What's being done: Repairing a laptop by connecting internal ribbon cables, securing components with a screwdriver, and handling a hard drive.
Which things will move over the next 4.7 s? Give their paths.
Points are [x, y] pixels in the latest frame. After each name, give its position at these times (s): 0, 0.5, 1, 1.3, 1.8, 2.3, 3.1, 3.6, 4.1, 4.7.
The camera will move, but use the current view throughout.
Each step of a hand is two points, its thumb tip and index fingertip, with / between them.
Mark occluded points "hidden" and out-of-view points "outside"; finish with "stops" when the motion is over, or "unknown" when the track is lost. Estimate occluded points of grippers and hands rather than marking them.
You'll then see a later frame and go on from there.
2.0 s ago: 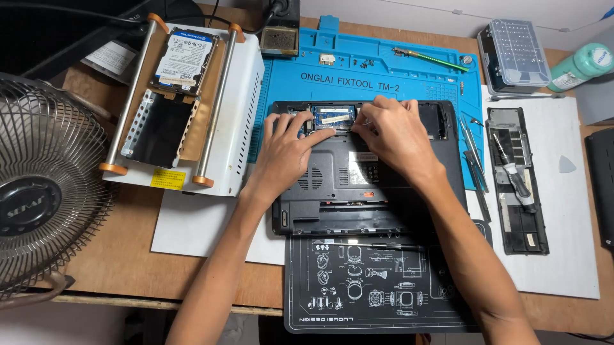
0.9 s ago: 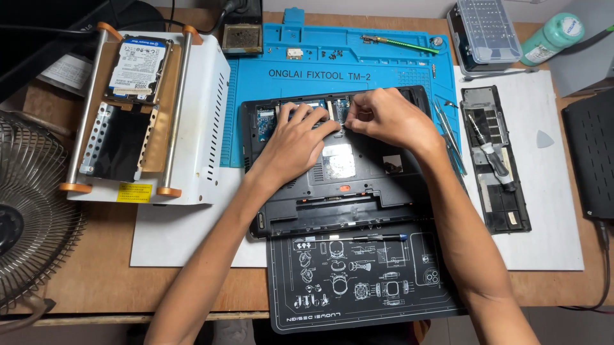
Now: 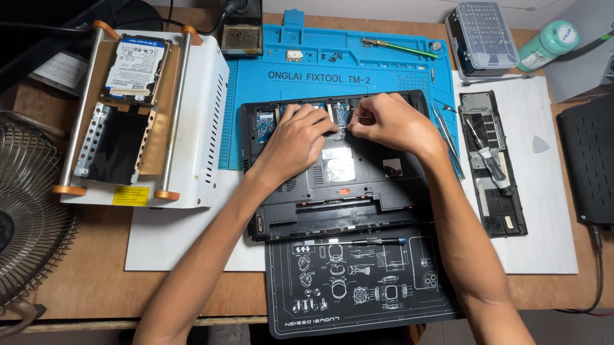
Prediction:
thin black and white antenna wires: [346, 128] [343, 128] [342, 127] [343, 127] [340, 128] [340, 130] [346, 126] [342, 129] [341, 128] [348, 116]
right hand: [351, 130]/[356, 129] [348, 130]/[352, 128] [348, 126]/[353, 125] [350, 130]/[355, 129] [345, 132]/[349, 129] [342, 131]/[348, 133] [352, 129]/[357, 129] [349, 127]/[351, 126] [351, 124]/[354, 125] [356, 116]/[360, 116]

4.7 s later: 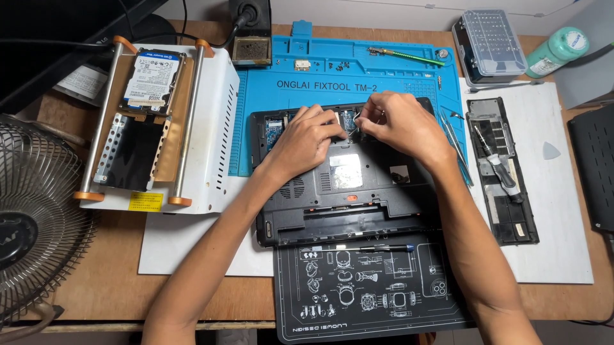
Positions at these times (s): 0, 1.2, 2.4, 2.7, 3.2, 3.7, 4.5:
black precision screwdriver with blue cap: [372, 249] [372, 249] [372, 249] [367, 249] [428, 213] [448, 109] [401, 70]
left hand: [323, 132]/[343, 140] [323, 132]/[340, 141] [328, 133]/[343, 138] [328, 133]/[344, 138] [323, 119]/[337, 122] [300, 69]/[299, 51] [327, 66]/[330, 65]
right hand: [363, 124]/[367, 124] [408, 111]/[409, 109] [361, 236]/[363, 232] [385, 249]/[385, 250] [434, 226]/[429, 215] [439, 118]/[426, 108] [396, 81]/[398, 91]

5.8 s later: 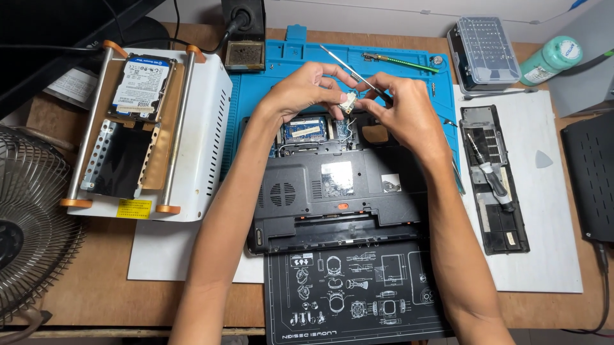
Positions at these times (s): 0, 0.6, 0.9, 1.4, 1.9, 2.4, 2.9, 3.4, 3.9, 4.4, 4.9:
black precision screwdriver with blue cap: [372, 86] [364, 99] [365, 99] [367, 102] [367, 106] [366, 103] [367, 103] [372, 109] [372, 109] [374, 109] [378, 108]
small Wi-Fi card with white label: [347, 102] [330, 100] [338, 114] [336, 115] [340, 120] [338, 121] [345, 122] [354, 128] [354, 125] [357, 125] [359, 126]
left hand: [350, 99]/[357, 89] [335, 94]/[333, 91] [335, 114]/[341, 106] [333, 114]/[343, 105] [336, 118]/[346, 111] [335, 119]/[344, 112] [345, 119]/[351, 108] [345, 122]/[350, 114] [348, 121]/[350, 115] [342, 123]/[349, 118] [350, 121]/[349, 119]
right hand: [354, 105]/[356, 94] [347, 114]/[352, 118] [351, 112]/[351, 110] [354, 123]/[357, 121] [356, 142]/[355, 125] [354, 121]/[356, 117] [352, 128]/[359, 135] [364, 132]/[366, 143] [364, 128]/[364, 139] [362, 130]/[367, 141] [366, 130]/[372, 142]

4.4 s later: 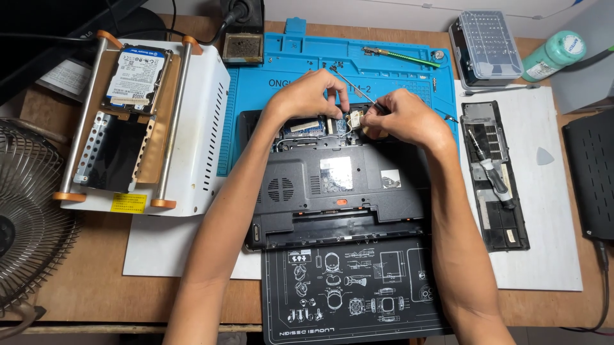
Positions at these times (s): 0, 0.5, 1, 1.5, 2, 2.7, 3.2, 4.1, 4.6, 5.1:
black precision screwdriver with blue cap: [374, 103] [378, 102] [372, 103] [366, 108] [365, 108] [365, 109] [364, 108] [404, 119] [403, 118] [391, 120]
small Wi-Fi card with white label: [356, 119] [359, 120] [353, 118] [344, 120] stops
thin black and white antenna wires: [350, 130] [350, 129] [350, 132] [350, 129] [351, 126] [350, 127] [349, 130] [355, 117] stops
left hand: [341, 118]/[348, 112] [349, 116]/[349, 113] [349, 111]/[348, 110] [339, 111]/[337, 112] [339, 112]/[335, 115] [338, 115]/[337, 117] [339, 118]/[335, 117] [343, 112]/[345, 115] stops
right hand: [362, 125]/[366, 136] [366, 124]/[371, 136] [359, 122]/[361, 134] [349, 122]/[363, 131] [350, 119]/[364, 132] [348, 119]/[365, 133] [347, 120]/[360, 131] [415, 121]/[404, 129] [417, 119]/[406, 129] [395, 124]/[393, 133]

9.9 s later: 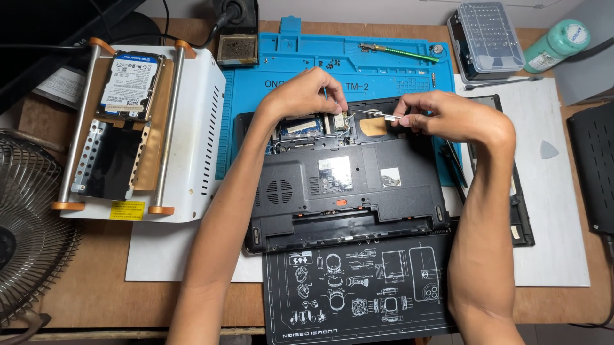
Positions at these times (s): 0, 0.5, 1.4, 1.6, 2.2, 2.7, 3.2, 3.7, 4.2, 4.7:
black precision screwdriver with blue cap: [401, 119] [407, 98] [405, 74] [399, 71] [405, 56] [381, 53] [350, 70] [356, 69] [375, 48] [387, 46]
left hand: [342, 110]/[346, 114] [342, 112]/[345, 112] [327, 77]/[327, 81] [314, 54]/[310, 61] [273, 7]/[264, 40] [258, 46]/[270, 44] [286, 69]/[294, 70] [296, 73]/[301, 68] [310, 70]/[308, 60] [314, 66]/[314, 66]
right hand: [399, 121]/[400, 131] [403, 101]/[402, 104] [412, 85]/[403, 71] [408, 81]/[409, 63] [403, 45]/[422, 33] [391, 45]/[387, 42] [354, 75]/[345, 68] [356, 73]/[348, 65] [397, 43]/[389, 39] [413, 37]/[405, 33]

